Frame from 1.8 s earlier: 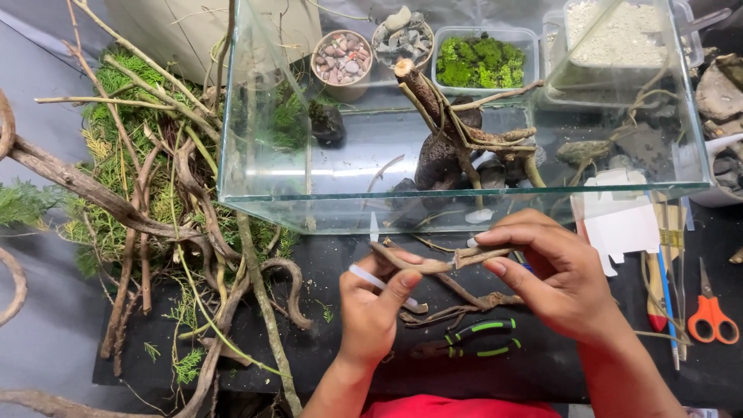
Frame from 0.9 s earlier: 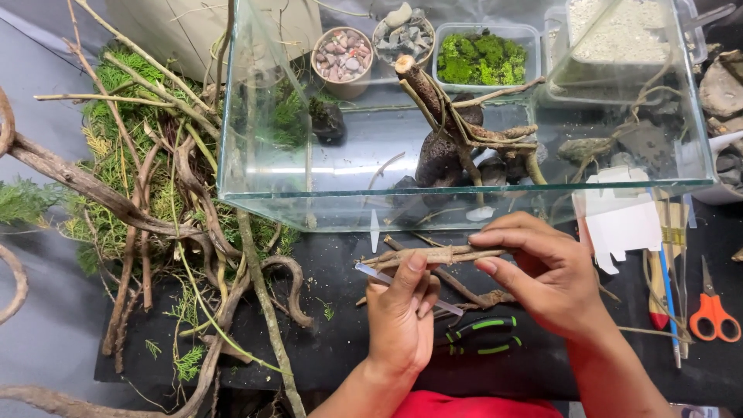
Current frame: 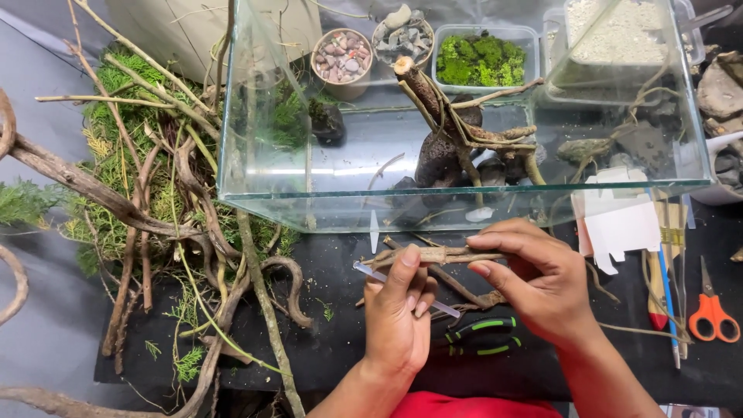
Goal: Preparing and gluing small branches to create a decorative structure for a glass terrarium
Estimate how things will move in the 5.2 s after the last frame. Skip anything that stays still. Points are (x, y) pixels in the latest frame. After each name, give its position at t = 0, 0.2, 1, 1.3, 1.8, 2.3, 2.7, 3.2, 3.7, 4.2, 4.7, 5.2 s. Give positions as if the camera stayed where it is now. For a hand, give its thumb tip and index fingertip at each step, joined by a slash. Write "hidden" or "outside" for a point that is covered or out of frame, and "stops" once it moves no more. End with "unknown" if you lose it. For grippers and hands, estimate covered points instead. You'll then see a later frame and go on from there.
curved branch piece: (404, 257) (404, 256) (397, 266) (395, 267) (396, 267) (395, 267) (401, 272) (403, 268) (406, 266) (408, 266) (408, 264) (405, 275)
short forked branch piece: (474, 254) (474, 254) (472, 264) (469, 266) (469, 265) (466, 271) (467, 272) (469, 270) (468, 269) (468, 270) (468, 268) (463, 276)
translucent hot glue stick: (406, 289) (409, 294) (394, 287) (388, 289) (391, 290) (396, 289) (399, 289) (398, 293) (397, 292) (398, 293) (400, 287) (393, 291)
left hand: (416, 251)/(410, 273) (415, 249)/(411, 269) (419, 261)/(389, 288) (415, 263)/(386, 288) (415, 260)/(387, 288) (411, 262)/(386, 285) (417, 271)/(392, 277) (421, 272)/(394, 266) (423, 268)/(398, 265) (426, 268)/(400, 268) (428, 266)/(401, 264) (443, 293)/(402, 270)
right hand: (474, 264)/(471, 241) (473, 263)/(471, 240) (471, 272)/(466, 255) (468, 275)/(462, 256) (468, 272)/(465, 255) (467, 277)/(465, 261) (471, 285)/(471, 263) (472, 281)/(471, 259) (473, 282)/(475, 262) (473, 281)/(477, 262) (472, 281)/(476, 264) (473, 289)/(478, 278)

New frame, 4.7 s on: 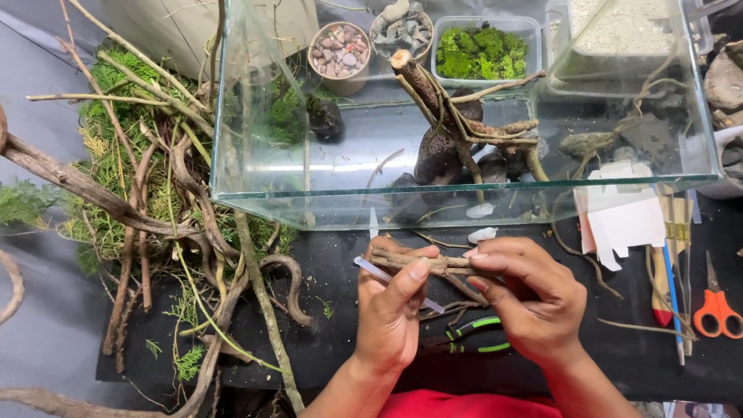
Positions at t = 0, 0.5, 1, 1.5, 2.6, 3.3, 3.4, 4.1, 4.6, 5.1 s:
curved branch piece: (406, 262) (403, 273) (402, 297) (399, 303) (405, 258) (412, 277) (413, 279) (431, 275) (435, 284) (424, 291)
short forked branch piece: (467, 266) (462, 275) (467, 292) (480, 304) (478, 277) (488, 278) (491, 270) stops
translucent hot glue stick: (398, 286) (391, 290) (361, 322) (359, 345) (392, 300) (378, 290) (375, 289) (374, 293) (379, 294) (386, 295)
left hand: (426, 264)/(399, 262) (442, 291)/(400, 268) (443, 316)/(389, 306) (438, 316)/(381, 327) (418, 265)/(392, 275) (421, 277)/(407, 262) (425, 282)/(423, 266) (428, 277)/(435, 264) (430, 283)/(442, 271) (419, 310)/(443, 276)
right hand: (472, 279)/(475, 261) (473, 287)/(477, 276) (479, 301)/(481, 296) (479, 319)/(503, 286) (455, 289)/(465, 271) (451, 289)/(460, 281) (456, 286)/(467, 278) (468, 278)/(451, 258) (466, 293)/(458, 278) (455, 290)/(461, 276)

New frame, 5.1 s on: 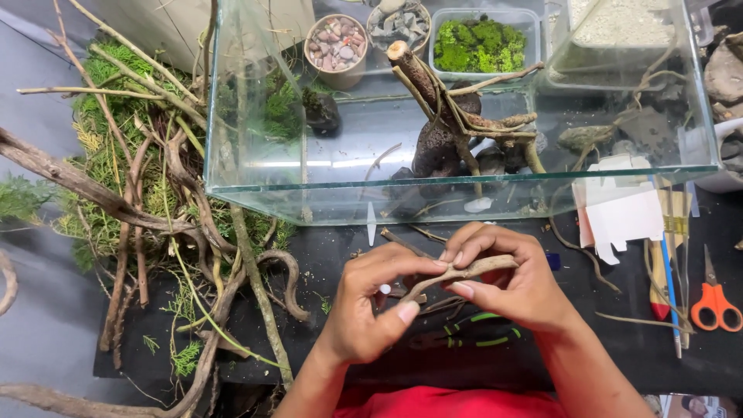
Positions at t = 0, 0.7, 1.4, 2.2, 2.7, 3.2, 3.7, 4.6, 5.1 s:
curved branch piece: (423, 286) (421, 297) (419, 302) (415, 297) (418, 283) (422, 271) (423, 266) (425, 270) (428, 273)
short forked branch piece: (485, 266) (488, 285) (493, 291) (462, 289) (470, 275) (468, 261) (471, 258) (472, 266) (475, 263)
translucent hot glue stick: (384, 289) (401, 308) (389, 315) (404, 287) (395, 283) (396, 288) (390, 289) (400, 296) (394, 300)
left hand: (417, 305)/(442, 271) (444, 300)/(444, 279) (428, 304)/(448, 282) (457, 304)/(435, 294) (443, 293)/(415, 292) (438, 279)/(408, 285) (438, 278)/(412, 283) (438, 277)/(423, 277) (440, 280)/(420, 283)
right hand: (453, 285)/(460, 271) (455, 302)/(461, 277) (465, 304)/(464, 275) (460, 293)/(451, 276) (459, 279)/(461, 251) (469, 281)/(487, 212) (469, 276)/(492, 206) (452, 285)/(481, 224) (451, 286)/(479, 216)

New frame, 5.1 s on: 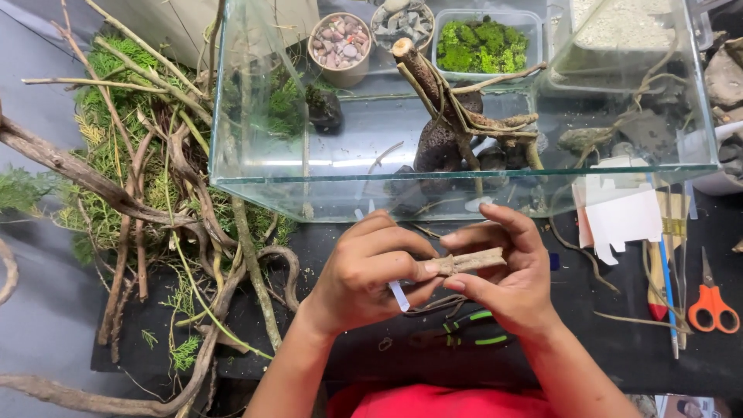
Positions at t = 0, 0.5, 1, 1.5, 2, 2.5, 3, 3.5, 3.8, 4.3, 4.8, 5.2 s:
curved branch piece: (432, 268) (435, 265) (425, 278) (445, 253) (436, 252) (442, 260) (430, 264) (427, 261) (425, 261) (417, 263) (414, 263) (411, 262)
short forked branch piece: (477, 260) (480, 253) (488, 263) (506, 250) (494, 245) (480, 253) (470, 255) (473, 250) (474, 248) (474, 248) (471, 250) (462, 254)
translucent hot glue stick: (398, 294) (409, 301) (378, 279) (382, 257) (400, 271) (397, 270) (393, 267) (387, 264) stops
left hand: (443, 275)/(424, 278) (447, 269)/(426, 275) (423, 311)/(407, 255) (376, 262)/(385, 254) (405, 279)/(402, 265) (441, 270)/(446, 262) (436, 272)/(433, 266) (422, 265)/(437, 256) (423, 265)/(444, 253) (446, 273)/(444, 254) (437, 265)/(439, 259) (430, 263)/(428, 263)
right hand: (453, 282)/(482, 213) (455, 263)/(467, 202) (462, 267)/(478, 212) (482, 249)/(511, 229) (472, 247)/(500, 227) (453, 261)/(480, 232) (456, 272)/(461, 244) (461, 265)/(466, 243) (465, 264)/(469, 240) (465, 263)/(471, 241) (461, 262)/(468, 237) (450, 266)/(460, 246)

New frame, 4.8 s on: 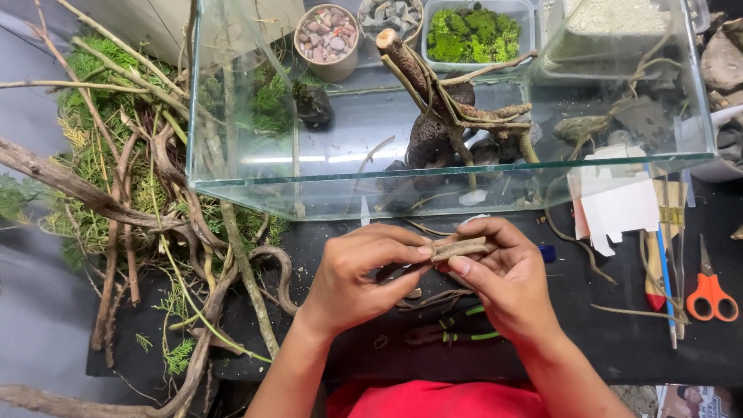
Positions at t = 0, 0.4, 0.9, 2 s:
curved branch piece: (403, 262) (400, 261) (382, 258) (397, 293)
short forked branch piece: (462, 247) (453, 251) stops
dark blue lighter: (546, 253) (546, 253) (546, 253) (517, 249)
left hand: (426, 263)/(428, 258) (420, 261)/(418, 261) (407, 259)/(406, 252) (398, 280)/(400, 268)
right hand: (452, 259)/(460, 233) (442, 263)/(452, 242) (462, 261)/(462, 254) (523, 263)/(522, 242)

